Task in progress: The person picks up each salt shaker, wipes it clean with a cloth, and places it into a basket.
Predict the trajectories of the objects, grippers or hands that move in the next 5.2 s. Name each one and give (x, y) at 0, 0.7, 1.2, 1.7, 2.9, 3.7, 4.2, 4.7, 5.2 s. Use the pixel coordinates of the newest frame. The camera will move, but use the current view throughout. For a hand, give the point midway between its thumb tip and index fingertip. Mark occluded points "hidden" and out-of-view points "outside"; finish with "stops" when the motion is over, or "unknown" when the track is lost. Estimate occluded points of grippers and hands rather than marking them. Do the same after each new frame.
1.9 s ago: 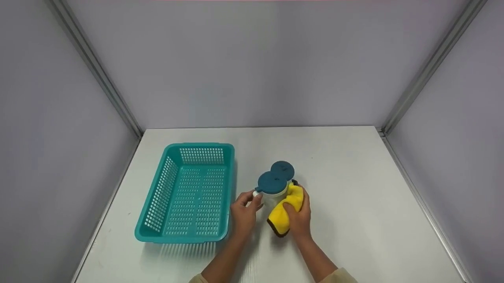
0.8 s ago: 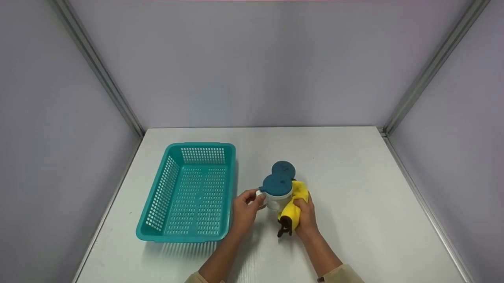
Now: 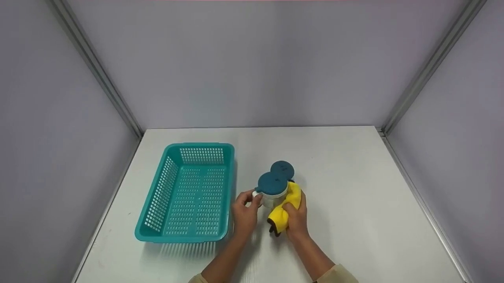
clear shaker with blue lid: (272, 189) (271, 186) (273, 186) (274, 189) (282, 197) stops
yellow cloth with dark trim: (284, 210) (278, 209) (276, 213) (284, 217) (299, 215) (295, 215) stops
left hand: (258, 193) (260, 192) (261, 192) (259, 193) (267, 198) stops
right hand: (289, 196) (282, 197) (277, 201) (286, 202) (302, 194) (299, 187) stops

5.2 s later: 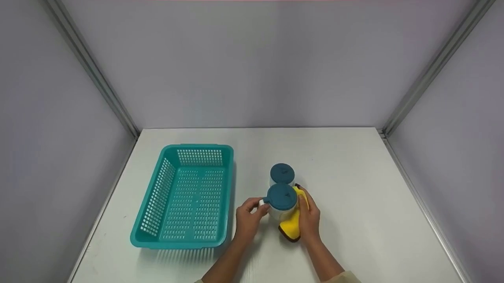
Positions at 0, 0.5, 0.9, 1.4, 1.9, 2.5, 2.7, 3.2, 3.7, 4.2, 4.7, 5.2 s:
left hand: (266, 202) (261, 198) (254, 195) (259, 195) (261, 195) stops

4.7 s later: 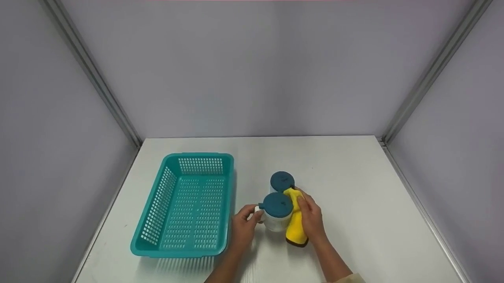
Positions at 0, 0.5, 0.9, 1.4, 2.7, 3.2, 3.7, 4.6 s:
clear shaker with blue lid: (277, 211) (279, 211) (278, 211) (280, 213) (283, 215) stops
yellow cloth with dark trim: (296, 220) (297, 221) (295, 223) (295, 225) (303, 210) (300, 213) (300, 213) (303, 224)
right hand: (298, 193) (297, 194) (294, 198) (296, 199) (300, 188) (287, 193) (283, 196) (289, 200)

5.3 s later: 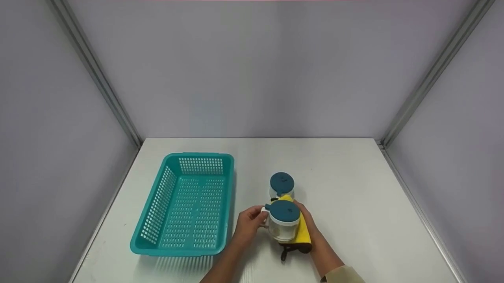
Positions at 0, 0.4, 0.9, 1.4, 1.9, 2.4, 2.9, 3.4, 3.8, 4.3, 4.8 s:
yellow cloth with dark trim: (302, 229) (303, 229) (299, 224) (297, 223) (299, 221) (299, 220) (298, 219) (298, 214) stops
right hand: (287, 204) (287, 203) (290, 201) (293, 200) (295, 199) (295, 199) (295, 198) (297, 196) stops

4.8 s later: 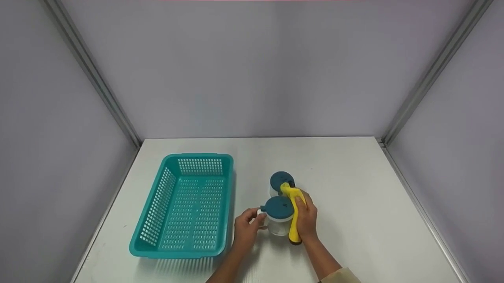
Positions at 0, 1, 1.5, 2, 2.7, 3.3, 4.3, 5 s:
yellow cloth with dark trim: (296, 211) (293, 211) (292, 213) (293, 216) (291, 218) (295, 220) (292, 218) (286, 218)
right hand: (296, 194) (294, 195) (296, 194) (296, 195) (295, 198) (303, 202) (302, 205) (293, 206)

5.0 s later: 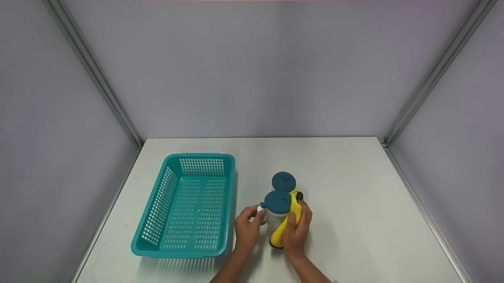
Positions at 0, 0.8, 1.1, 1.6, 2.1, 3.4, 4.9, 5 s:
yellow cloth with dark trim: (287, 219) (287, 220) (289, 218) (288, 219) (283, 222) (271, 220) (295, 213) (295, 212)
right hand: (295, 207) (286, 215) (284, 218) (281, 221) (277, 225) (265, 229) (291, 216) (292, 214)

